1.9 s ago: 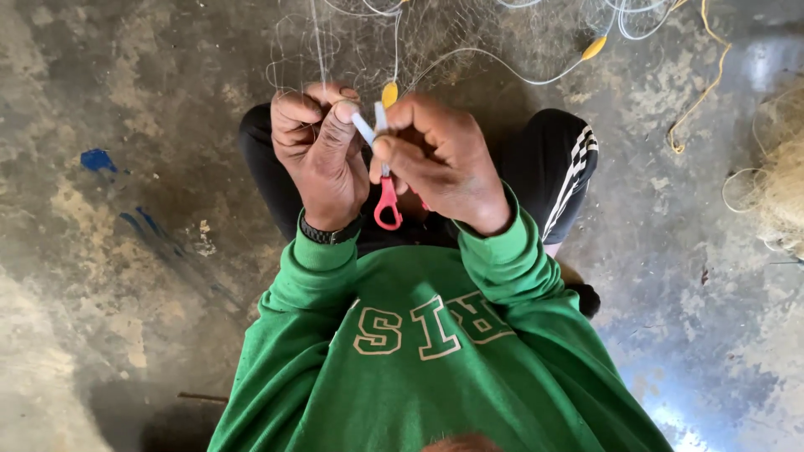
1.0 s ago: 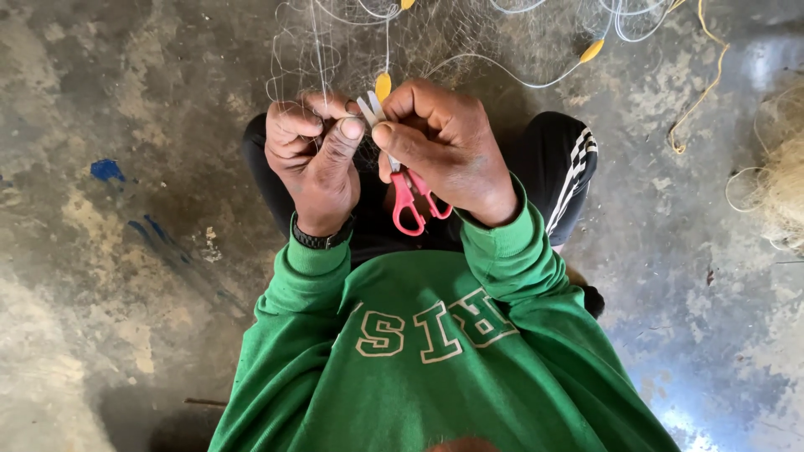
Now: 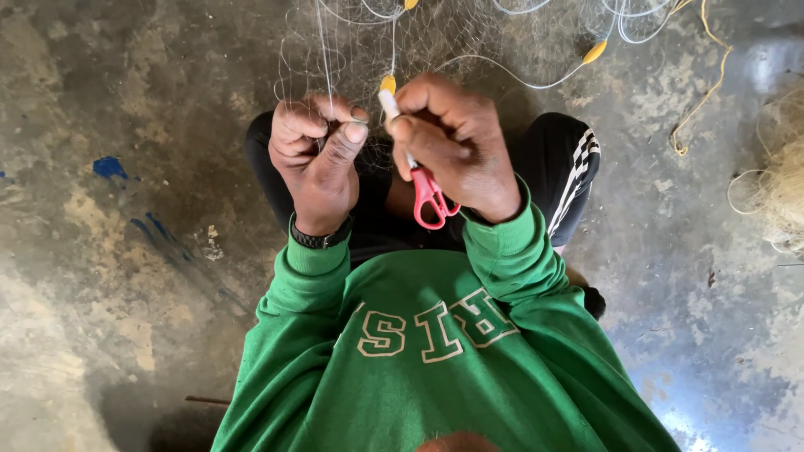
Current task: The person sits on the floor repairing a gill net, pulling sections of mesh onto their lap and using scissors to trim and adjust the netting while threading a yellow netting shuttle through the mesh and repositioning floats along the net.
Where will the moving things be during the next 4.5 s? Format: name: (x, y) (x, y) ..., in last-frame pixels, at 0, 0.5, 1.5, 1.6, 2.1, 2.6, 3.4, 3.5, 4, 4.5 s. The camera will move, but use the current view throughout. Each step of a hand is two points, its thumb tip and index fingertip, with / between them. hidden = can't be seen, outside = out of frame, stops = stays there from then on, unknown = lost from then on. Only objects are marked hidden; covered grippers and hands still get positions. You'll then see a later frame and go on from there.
pink-handled scissors: (415, 167) (399, 184) (401, 165) (401, 165) (420, 171) (392, 158) (406, 149) (415, 131) (429, 122) (449, 134)
gill net with yellow floats: (410, 45) (410, 49) (406, 46) (406, 46) (402, 49) (407, 44) (400, 39) (378, 44) (380, 47) (409, 49)
left hand: (359, 126)/(317, 141) (339, 117)/(316, 130) (347, 123)/(315, 133) (347, 124)/(314, 132) (331, 118)/(307, 128) (330, 119)/(309, 130) (327, 122)/(307, 126) (323, 120)/(308, 128) (300, 113)/(282, 121) (292, 106)/(275, 116)
right hand: (395, 122)/(400, 137) (370, 151)/(381, 159) (364, 127)/(368, 137) (365, 125)/(370, 138) (387, 135)/(397, 145) (358, 120)/(383, 127) (375, 96)/(386, 115) (393, 79)/(394, 94) (419, 89)/(417, 98) (448, 104)/(440, 109)

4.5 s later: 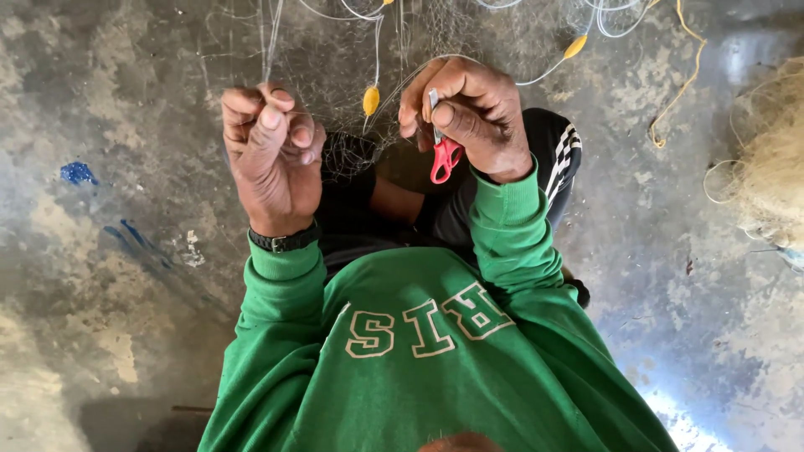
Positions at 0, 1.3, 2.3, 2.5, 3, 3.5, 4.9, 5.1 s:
pink-handled scissors: (440, 139) (518, 139) (587, 139) (572, 137) (559, 130) (561, 130) (533, 127) (540, 118)
gill net with yellow floats: (396, 53) outside outside outside outside outside outside outside
left hand: (276, 113)/(258, 122) (249, 89)/(234, 82) (315, 81)/(333, 70) (264, 81)/(285, 88) (234, 67)/(251, 68) (305, 53)/(313, 46) (206, 90)/(215, 81) (238, 108)/(243, 97)
right hand: (438, 109)/(429, 113) (517, 111)/(508, 118) (625, 112)/(595, 121) (606, 107)/(582, 115) (588, 96)/(564, 106) (589, 96)/(566, 105) (553, 92)/(531, 103) (561, 84)/(537, 95)

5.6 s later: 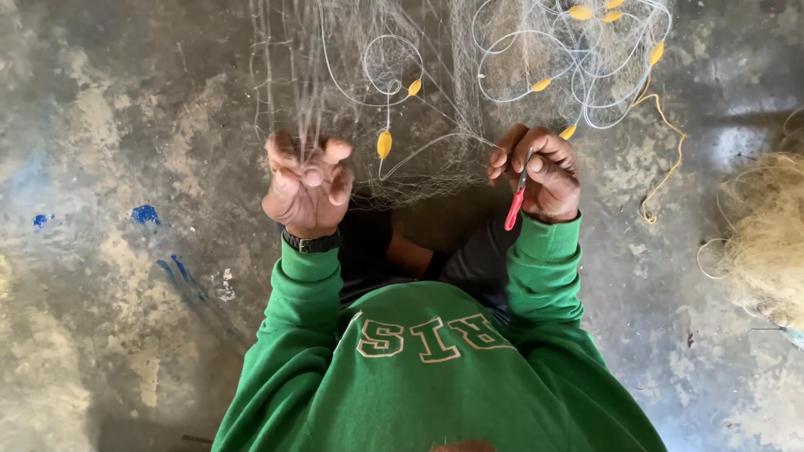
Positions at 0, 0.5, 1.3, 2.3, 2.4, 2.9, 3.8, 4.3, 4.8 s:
pink-handled scissors: (520, 188) (514, 175) (389, 150) (411, 127) (413, 134) (395, 137) (401, 139) (387, 132) (381, 139)
gill net with yellow floats: (450, 92) (449, 91) (442, 88) (458, 64) (454, 58) (460, 62) (442, 61) (443, 69) (437, 69)
left hand: (284, 175)/(287, 171) (298, 169)/(302, 162) (302, 173)/(305, 166) (321, 169)/(325, 165) (323, 167)/(329, 162) (315, 168)/(321, 163) (271, 164)/(279, 160) (284, 161)/(291, 161) (281, 160)/(290, 160)
right hand: (537, 164)/(519, 169) (528, 149)/(516, 155) (386, 146)/(384, 145) (396, 110)/(398, 110) (398, 116)/(402, 123) (382, 121)/(381, 125) (395, 141)/(401, 136) (380, 131)/(394, 127) (382, 130)/(382, 134)

